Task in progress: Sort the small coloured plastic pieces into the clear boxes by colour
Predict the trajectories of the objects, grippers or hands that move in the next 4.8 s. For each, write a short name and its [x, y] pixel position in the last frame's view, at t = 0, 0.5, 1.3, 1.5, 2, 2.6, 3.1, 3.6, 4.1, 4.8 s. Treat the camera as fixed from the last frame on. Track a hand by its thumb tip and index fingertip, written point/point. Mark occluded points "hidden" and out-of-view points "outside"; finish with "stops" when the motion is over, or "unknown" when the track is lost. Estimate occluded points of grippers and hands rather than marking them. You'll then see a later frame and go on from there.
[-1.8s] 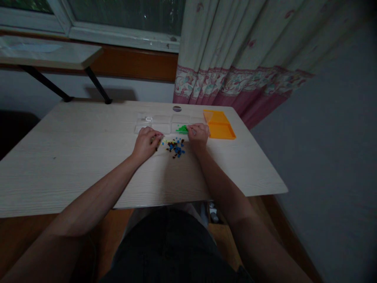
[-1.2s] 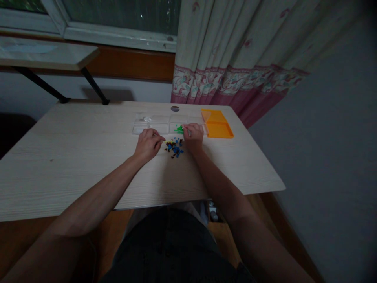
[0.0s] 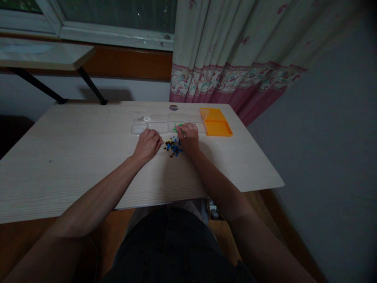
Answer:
small green plastic piece: [163, 142] [160, 136] [166, 134] [183, 126] hidden hidden hidden hidden hidden hidden
left hand: [162, 142]/[161, 142] [160, 135]/[160, 138] [160, 136]/[162, 140] [159, 135]/[162, 138] [160, 140]/[163, 137] [158, 139]/[161, 136] [157, 139]/[161, 136] [158, 139]/[161, 136] [161, 141]/[164, 139] [162, 142]/[165, 140]
right hand: [177, 128]/[175, 128] [162, 140]/[161, 136] [168, 135]/[167, 135] [184, 125]/[182, 127] [186, 126]/[184, 126] [174, 139]/[173, 140] [173, 142]/[173, 142] [172, 142]/[171, 143] [185, 126]/[183, 127] [177, 144]/[175, 144]

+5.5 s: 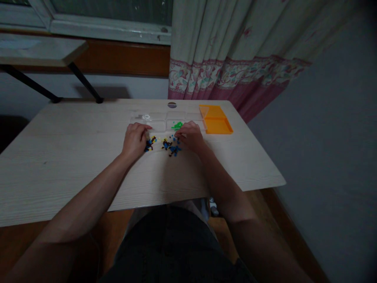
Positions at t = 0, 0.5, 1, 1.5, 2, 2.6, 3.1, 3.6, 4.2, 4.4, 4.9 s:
small green plastic piece: hidden hidden hidden hidden hidden hidden [158, 136] [158, 135] [184, 123] hidden hidden
left hand: [145, 134]/[152, 130] [143, 145]/[143, 146] [144, 150]/[147, 149] [151, 146]/[149, 147] [147, 150]/[148, 148] [149, 146]/[148, 147] [158, 136]/[156, 140] [159, 134]/[158, 138] [147, 130]/[149, 130] [147, 130]/[148, 131] [149, 142]/[148, 141]
right hand: [177, 134]/[176, 136] [184, 124]/[183, 125] [184, 124]/[182, 124] [183, 124]/[181, 125] [183, 124]/[181, 125] [183, 124]/[181, 125] [162, 138]/[161, 134] [160, 138]/[158, 136] [186, 122]/[184, 124] [186, 123]/[183, 125] [183, 125]/[181, 125]

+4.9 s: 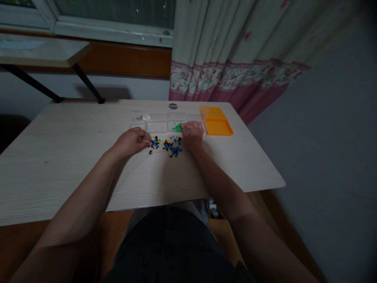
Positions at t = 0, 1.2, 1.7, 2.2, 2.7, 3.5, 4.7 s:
left hand: [150, 143]/[148, 141] [152, 145]/[149, 145] [149, 146]/[151, 145] [152, 144]/[152, 144] [153, 145]/[154, 145] [154, 143]/[155, 144] [147, 127]/[145, 128]
right hand: [184, 126]/[182, 126] [181, 127]/[179, 127] [181, 127]/[179, 127] [174, 130]/[173, 131] [159, 147]/[158, 145] [160, 144]/[161, 145] [158, 141]/[157, 141]

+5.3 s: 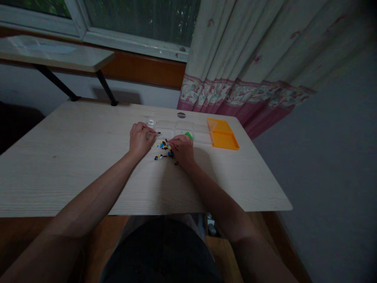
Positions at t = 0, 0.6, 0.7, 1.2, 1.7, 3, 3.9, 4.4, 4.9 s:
small black plastic piece: [167, 140] [168, 140] [167, 140] [160, 135] [158, 133] hidden hidden hidden hidden
small black plastic piece: hidden hidden hidden hidden hidden hidden [171, 141] [164, 137] [158, 133]
left hand: [156, 133]/[154, 133] [165, 140]/[167, 138] [165, 140]/[166, 139] [160, 134]/[158, 135] [156, 132]/[155, 132] [158, 135]/[161, 132] [169, 145]/[169, 142] [162, 138]/[163, 138] [157, 134]/[158, 133]
right hand: [169, 142]/[167, 143] [169, 141]/[168, 142] [169, 141]/[168, 142] [166, 150]/[165, 148] [167, 149]/[167, 149] [170, 151]/[167, 149] [169, 141]/[170, 143] [173, 142]/[172, 144] [173, 152]/[171, 151]

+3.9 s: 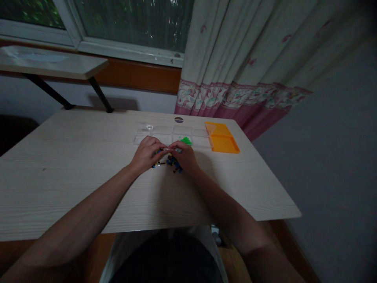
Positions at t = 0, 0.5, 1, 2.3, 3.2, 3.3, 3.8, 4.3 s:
small black plastic piece: [168, 148] [161, 143] [156, 140] hidden hidden hidden hidden hidden
small black plastic piece: hidden hidden hidden [169, 150] [161, 144] [160, 143] [156, 140] hidden
left hand: [167, 151]/[167, 148] [160, 145]/[161, 144] [154, 141]/[155, 139] [166, 154]/[169, 150] [159, 144]/[159, 144] [158, 143]/[158, 143] [154, 140]/[153, 142] [153, 139]/[154, 139]
right hand: [166, 148]/[168, 149] [171, 148]/[170, 150] [171, 159]/[170, 157] [171, 152]/[170, 153] stops

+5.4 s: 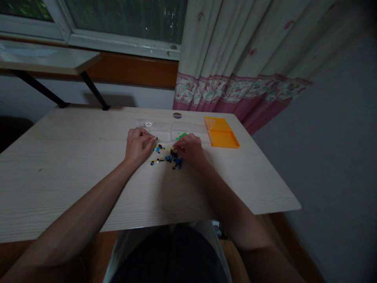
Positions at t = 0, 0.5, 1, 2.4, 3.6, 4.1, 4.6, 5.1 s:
small black plastic piece: hidden hidden hidden [168, 146] [152, 134] hidden hidden hidden
left hand: [155, 139]/[155, 140] [151, 136]/[151, 137] [150, 136]/[150, 136] [165, 149]/[167, 148] [152, 137]/[152, 136] [150, 137]/[151, 133] [165, 149]/[168, 146] [165, 149]/[166, 147]
right hand: [175, 147]/[174, 148] [178, 155]/[176, 153] [177, 154]/[175, 153] [169, 148]/[169, 147] [176, 152]/[174, 153] [175, 151]/[174, 151] [170, 146]/[169, 147] [170, 147]/[167, 148]

